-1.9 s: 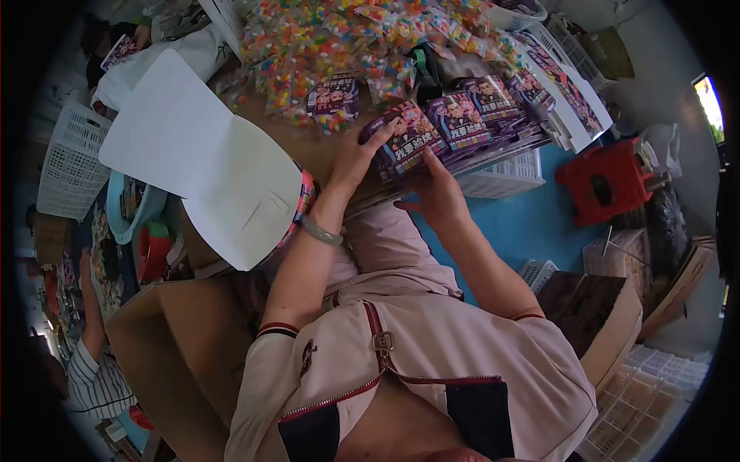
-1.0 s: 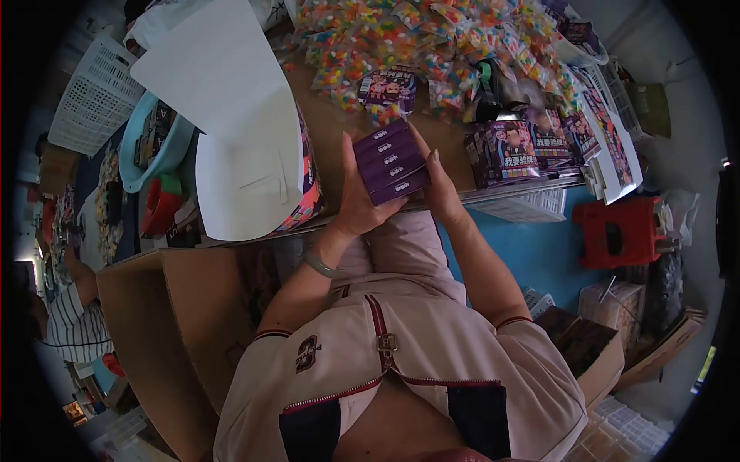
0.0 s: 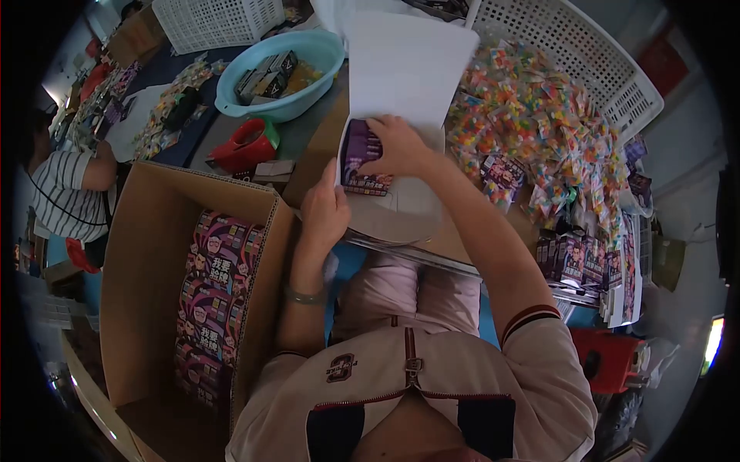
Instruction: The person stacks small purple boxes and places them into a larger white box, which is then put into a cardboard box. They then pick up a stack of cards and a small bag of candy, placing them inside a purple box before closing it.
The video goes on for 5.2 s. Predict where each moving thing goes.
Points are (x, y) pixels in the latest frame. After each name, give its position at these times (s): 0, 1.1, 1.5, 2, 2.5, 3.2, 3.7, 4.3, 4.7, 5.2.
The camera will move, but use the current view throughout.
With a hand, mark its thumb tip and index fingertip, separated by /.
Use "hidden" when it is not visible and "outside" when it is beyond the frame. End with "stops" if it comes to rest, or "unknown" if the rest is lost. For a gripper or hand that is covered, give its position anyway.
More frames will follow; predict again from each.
stack of small purple boxes: (567, 260) (554, 256) (550, 255) (553, 262) (551, 266) (510, 244) (504, 243) (491, 275) (431, 205) (361, 190)
left hand: (345, 197)/(334, 166) (563, 237)/(552, 220) (562, 252)/(554, 240) (567, 266)/(560, 249) (565, 277)/(552, 233) (500, 273)/(502, 211) (492, 272)/(499, 212) (453, 277)/(480, 257) (337, 224)/(332, 196) (337, 201)/(332, 177)
right hand: (364, 173)/(368, 122) (576, 284)/(557, 286) (562, 279)/(552, 280) (568, 277)/(559, 284) (556, 294)/(580, 266) (533, 240)/(539, 221) (522, 243)/(523, 240) (536, 276)/(534, 207) (485, 232)/(433, 127) (366, 213)/(349, 152)

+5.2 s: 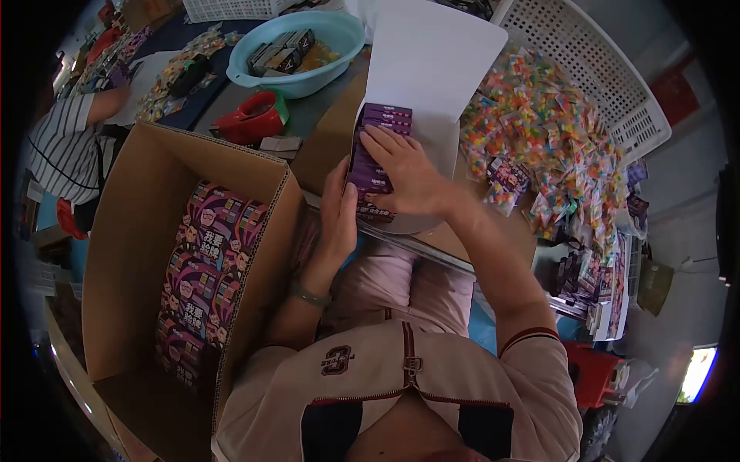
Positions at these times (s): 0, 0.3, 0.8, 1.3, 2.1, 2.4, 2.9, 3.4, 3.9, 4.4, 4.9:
stack of small purple boxes: (373, 173) (371, 181) (384, 187) (382, 187) (391, 171) (399, 181) (382, 184) stops
stack of small purple boxes: (582, 278) (582, 278) (582, 278) (582, 278) (582, 278) (582, 278) (581, 275) (577, 281) (521, 249) (512, 242) (503, 300)
left hand: (347, 182)/(344, 157) (327, 165)/(323, 149) (363, 173)/(353, 138) (362, 172)/(346, 144) (387, 205)/(397, 183) (391, 202)/(399, 177) (590, 260)/(578, 247) (576, 287)/(569, 261) (498, 272)/(528, 224) (499, 274)/(497, 200) (456, 259)/(500, 257)
right hand: (375, 197)/(366, 133) (376, 210)/(358, 152) (384, 165)/(401, 127) (424, 146)/(433, 126) (413, 221)/(414, 214) (501, 228)/(504, 216) (588, 297)/(574, 297) (578, 299)/(569, 292) (557, 249)/(552, 221) (547, 252)/(528, 224) (529, 318)/(496, 231)

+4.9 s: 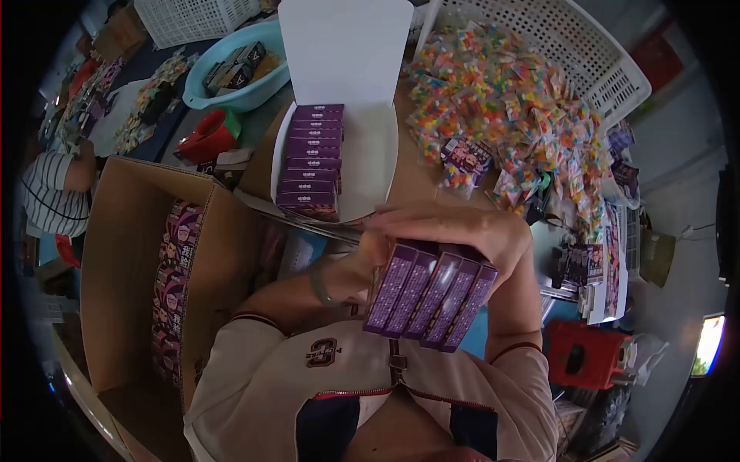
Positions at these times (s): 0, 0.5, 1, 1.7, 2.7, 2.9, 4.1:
stack of small purple boxes: (428, 293) (378, 128) (361, 133) (360, 119) stops
stack of small purple boxes: (580, 266) (580, 266) (580, 266) (580, 266) (545, 257) (481, 221) (371, 144)
left hand: (387, 251)/(438, 245) (333, 138)/(327, 107) (342, 147)/(344, 116) (476, 219)/(489, 177) (529, 275)/(553, 215) (466, 251)/(483, 179) (351, 191)/(361, 161)
right hand: (460, 314)/(389, 218) (383, 146)/(373, 84) (364, 164)/(366, 106) (609, 251)/(622, 262) (524, 281)/(553, 246) (466, 250)/(503, 207) (392, 177)/(396, 95)

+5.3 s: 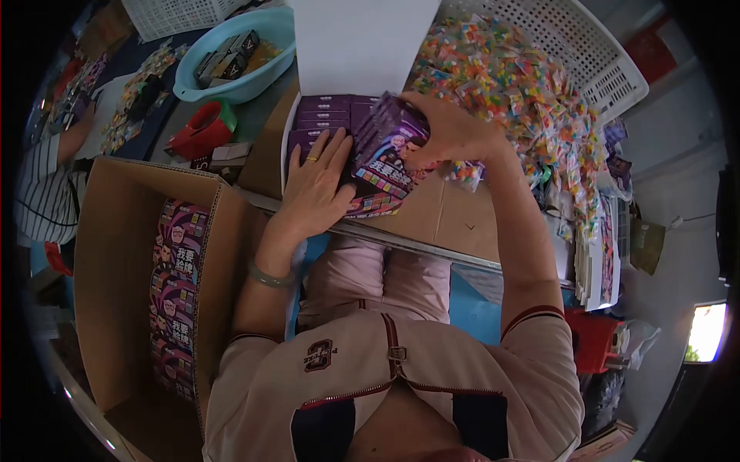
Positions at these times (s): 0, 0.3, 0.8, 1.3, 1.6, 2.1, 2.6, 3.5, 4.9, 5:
stack of small purple boxes: (391, 148) (388, 143) (389, 143) (378, 168) (373, 167) (368, 173) (371, 172) (378, 173) stops
left hand: (348, 188)/(344, 140) (349, 189)/(343, 130) (351, 196)/(344, 131) (345, 190)/(342, 129) (357, 185)/(360, 146) (339, 173)/(326, 139) (331, 156)/(333, 135) (326, 146)/(328, 121) (355, 154)/(363, 146) (355, 154)/(363, 145)
right hand: (409, 155)/(401, 93) (401, 148)/(399, 100) (403, 155)/(405, 98) (380, 186)/(372, 128) (366, 183)/(373, 137) (369, 174)/(373, 134) (370, 145)/(372, 138) (418, 134)/(413, 112) (385, 153)/(392, 148) (387, 156)/(393, 148)

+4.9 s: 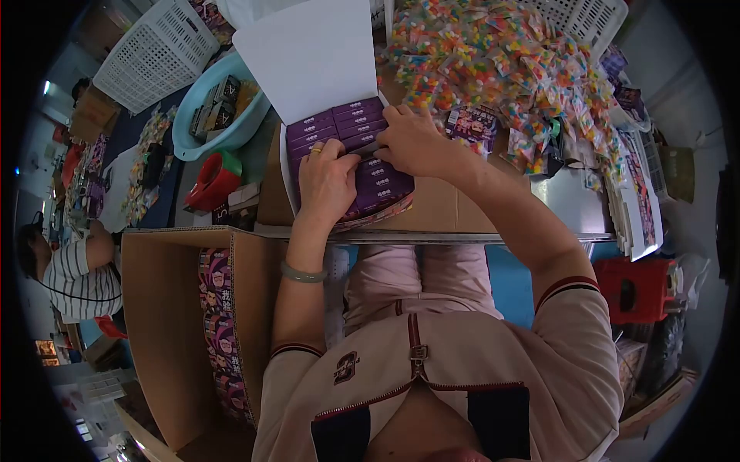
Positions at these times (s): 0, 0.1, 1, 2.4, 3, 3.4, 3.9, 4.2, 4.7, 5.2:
white display box with purple printed lid: (348, 164) (348, 164) (348, 163) (345, 161) (348, 167) (346, 183) stops
left hand: (350, 167)/(356, 158) (351, 167)/(355, 157) (357, 160)/(355, 150) (295, 153)/(287, 133) (286, 161)/(296, 155) (348, 238)/(334, 205) (346, 225)/(334, 203) (340, 231)/(334, 214) (336, 235)/(329, 216) (328, 229)/(320, 218)
right hand: (380, 157)/(386, 149) (382, 160)/(387, 149) (385, 148)/(384, 144) (383, 129)/(381, 87) (407, 144)/(378, 142) (399, 223)/(381, 185) (397, 206)/(382, 178) (395, 215)/(385, 189) (408, 208)/(396, 182) (400, 214)/(390, 196)

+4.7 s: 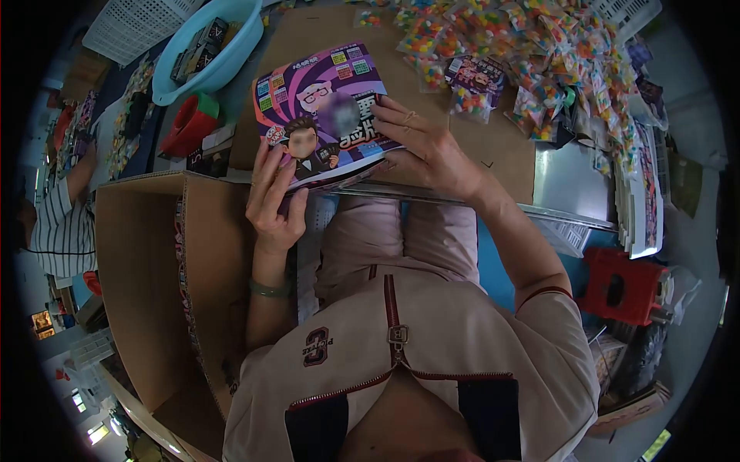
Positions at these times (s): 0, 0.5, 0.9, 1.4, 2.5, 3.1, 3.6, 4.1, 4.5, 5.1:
white display box with purple printed lid: (324, 118) (322, 120) (316, 121) (314, 120) (321, 118) (356, 106) (352, 104) (352, 105) (340, 104) (333, 103)
left hand: (302, 181)/(294, 158) (295, 175)/(285, 161) (290, 175)/(281, 159) (287, 172)/(277, 161) (313, 177)/(296, 165) (374, 154)/(366, 134) (374, 154)/(365, 133) (374, 154)/(364, 134) (371, 153)/(365, 138) (366, 157)/(367, 142)
right hand: (389, 155)/(376, 123) (380, 162)/(367, 139) (348, 165)/(334, 154) (350, 161)/(337, 150) (367, 173)/(346, 160) (571, 125)/(573, 126) (579, 124)/(576, 122) (556, 149)/(554, 150) (388, 144)/(383, 151) (384, 147)/(383, 158)

